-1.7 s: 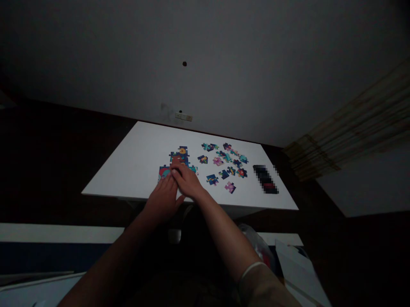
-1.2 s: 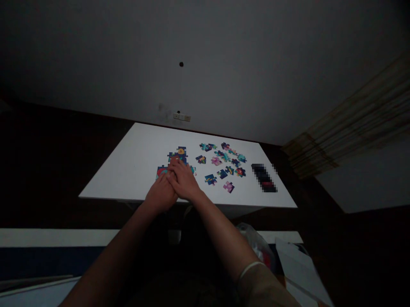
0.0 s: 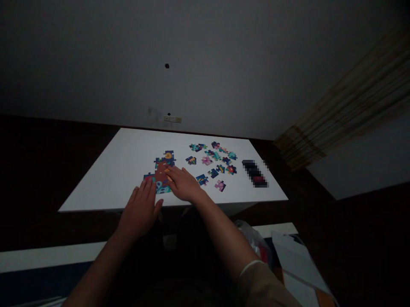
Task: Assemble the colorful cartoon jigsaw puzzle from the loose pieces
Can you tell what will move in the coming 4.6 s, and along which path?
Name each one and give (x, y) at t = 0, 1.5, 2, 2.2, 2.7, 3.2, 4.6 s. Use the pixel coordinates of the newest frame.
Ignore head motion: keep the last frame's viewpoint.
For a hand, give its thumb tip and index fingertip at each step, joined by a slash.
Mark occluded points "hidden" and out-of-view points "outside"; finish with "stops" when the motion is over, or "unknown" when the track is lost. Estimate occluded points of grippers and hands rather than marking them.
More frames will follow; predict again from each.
dark blue puzzle piece: (226, 160) (226, 160) (226, 160) (226, 160) (226, 160) (215, 160) (178, 175)
left hand: (158, 200)/(157, 183) (161, 192)/(162, 188) stops
right hand: (166, 183)/(161, 174) (169, 182)/(164, 181) (168, 183)/(164, 180) (168, 183)/(164, 180) (169, 184)/(166, 181) (216, 163)/(217, 159) (174, 177)/(176, 172)

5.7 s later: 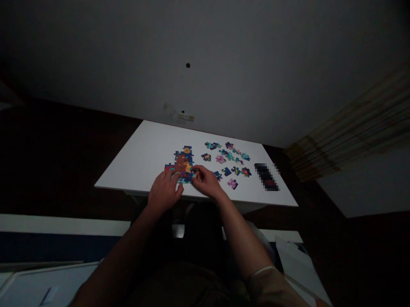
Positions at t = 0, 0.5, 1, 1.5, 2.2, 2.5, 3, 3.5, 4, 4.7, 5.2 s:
dark blue puzzle piece: (195, 172) (195, 174) (222, 170) (240, 172) (237, 171) (237, 172) (236, 167) (235, 166) (235, 167) (241, 165) (241, 160)
right hand: (193, 180)/(190, 171) (192, 180)/(191, 177) (227, 167)/(226, 166) (245, 172)/(243, 171) (240, 174)/(239, 173) (240, 173)/(237, 172) (239, 175)/(236, 168) (236, 174)/(234, 168) (236, 174)/(233, 170) (243, 162)/(242, 157) (230, 159)/(227, 155)

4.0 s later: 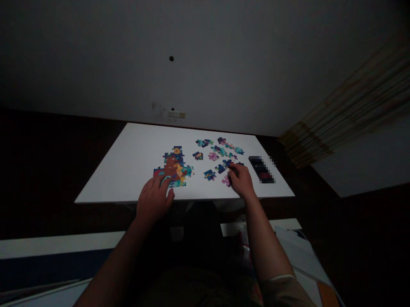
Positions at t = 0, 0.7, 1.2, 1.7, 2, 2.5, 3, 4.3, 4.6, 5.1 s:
dark blue puzzle piece: (227, 164) (235, 162) (234, 157) (234, 152) (234, 153) (233, 155) (231, 155) stops
left hand: (170, 188)/(171, 179) (169, 189)/(171, 180) (167, 190)/(171, 179) (167, 193)/(173, 173) (167, 192)/(174, 172) (167, 189)/(170, 181) (157, 180)/(155, 172) (157, 175)/(152, 169) stops
right hand: (230, 171)/(227, 167) (237, 157)/(235, 152) (223, 155)/(220, 152) (234, 156)/(231, 147) (234, 155)/(230, 150) (231, 153)/(227, 151) (234, 151)/(230, 149) (229, 158)/(229, 155) (234, 156)/(230, 152) (235, 154)/(230, 153)

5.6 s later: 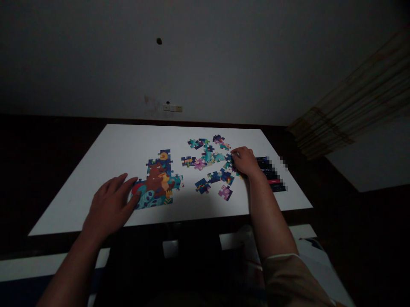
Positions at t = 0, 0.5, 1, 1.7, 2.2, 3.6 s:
blue puzzle piece with orange flower: (227, 177) (227, 177) (227, 177) (231, 168) (230, 168) (233, 170)
right hand: (234, 155)/(230, 153) (231, 155)/(230, 153) (230, 155)/(229, 153) (229, 175)/(220, 168) (223, 178)/(217, 168) (238, 163)/(235, 162)

